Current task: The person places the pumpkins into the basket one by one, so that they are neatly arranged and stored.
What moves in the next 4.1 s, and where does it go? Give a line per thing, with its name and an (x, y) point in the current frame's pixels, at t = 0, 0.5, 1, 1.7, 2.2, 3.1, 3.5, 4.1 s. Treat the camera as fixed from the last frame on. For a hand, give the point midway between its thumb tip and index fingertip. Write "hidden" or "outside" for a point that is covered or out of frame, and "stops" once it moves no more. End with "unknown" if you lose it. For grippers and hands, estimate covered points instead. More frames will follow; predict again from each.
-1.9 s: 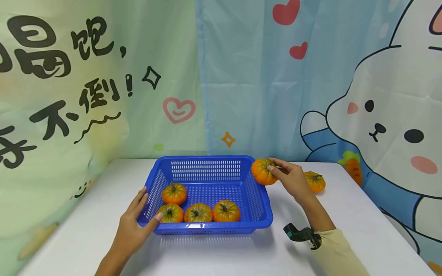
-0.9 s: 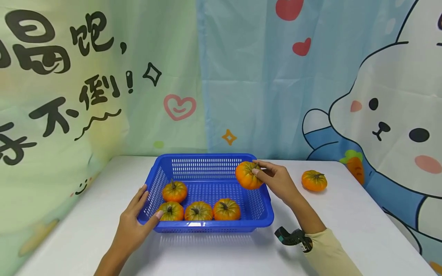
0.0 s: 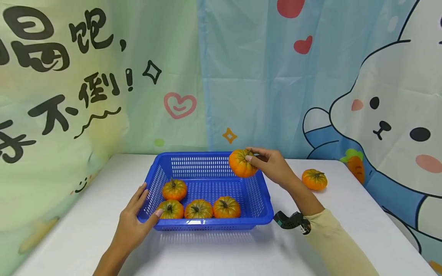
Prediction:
small orange pumpkin: (243, 163) (239, 158) (228, 155) (215, 165) (209, 176) (198, 189) stops
right hand: (255, 153) (250, 148) (239, 146) (223, 156) (217, 167) (208, 179) (213, 183) unknown

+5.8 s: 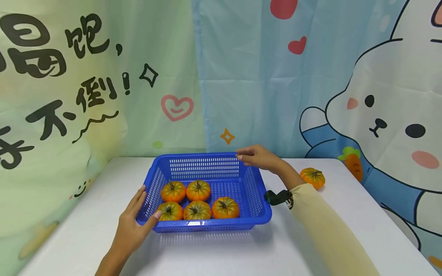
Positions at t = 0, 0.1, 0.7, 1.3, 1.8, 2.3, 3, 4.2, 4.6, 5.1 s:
small orange pumpkin: (312, 179) (312, 179) (312, 179) (312, 179) (312, 179) (312, 179) (312, 179) (304, 180) (298, 177) (288, 172)
right hand: (245, 155) (247, 155) (263, 153) (285, 150) (316, 148) (327, 155) (320, 165) (314, 171) (308, 168) (297, 162)

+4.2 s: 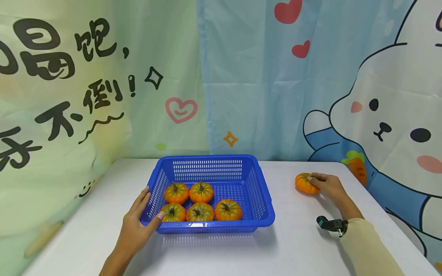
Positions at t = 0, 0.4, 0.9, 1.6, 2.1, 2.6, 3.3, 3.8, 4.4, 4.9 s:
small orange pumpkin: (307, 183) (301, 180) (291, 175) (281, 166) (271, 158) (258, 153) (244, 156) (234, 164) (228, 176) (228, 186)
right hand: (317, 175) (312, 171) (301, 165) (291, 157) (281, 150) (268, 145) (253, 148) (241, 156) (233, 169) (232, 178)

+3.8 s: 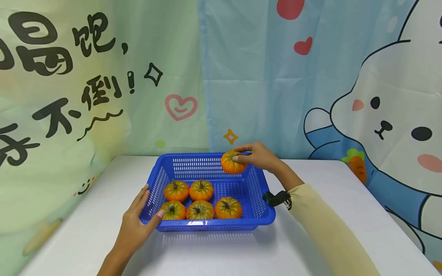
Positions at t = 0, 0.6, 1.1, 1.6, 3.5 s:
small orange pumpkin: (234, 163) (228, 174) (228, 184) hidden (227, 189)
right hand: (241, 154) (233, 167) (232, 176) unknown

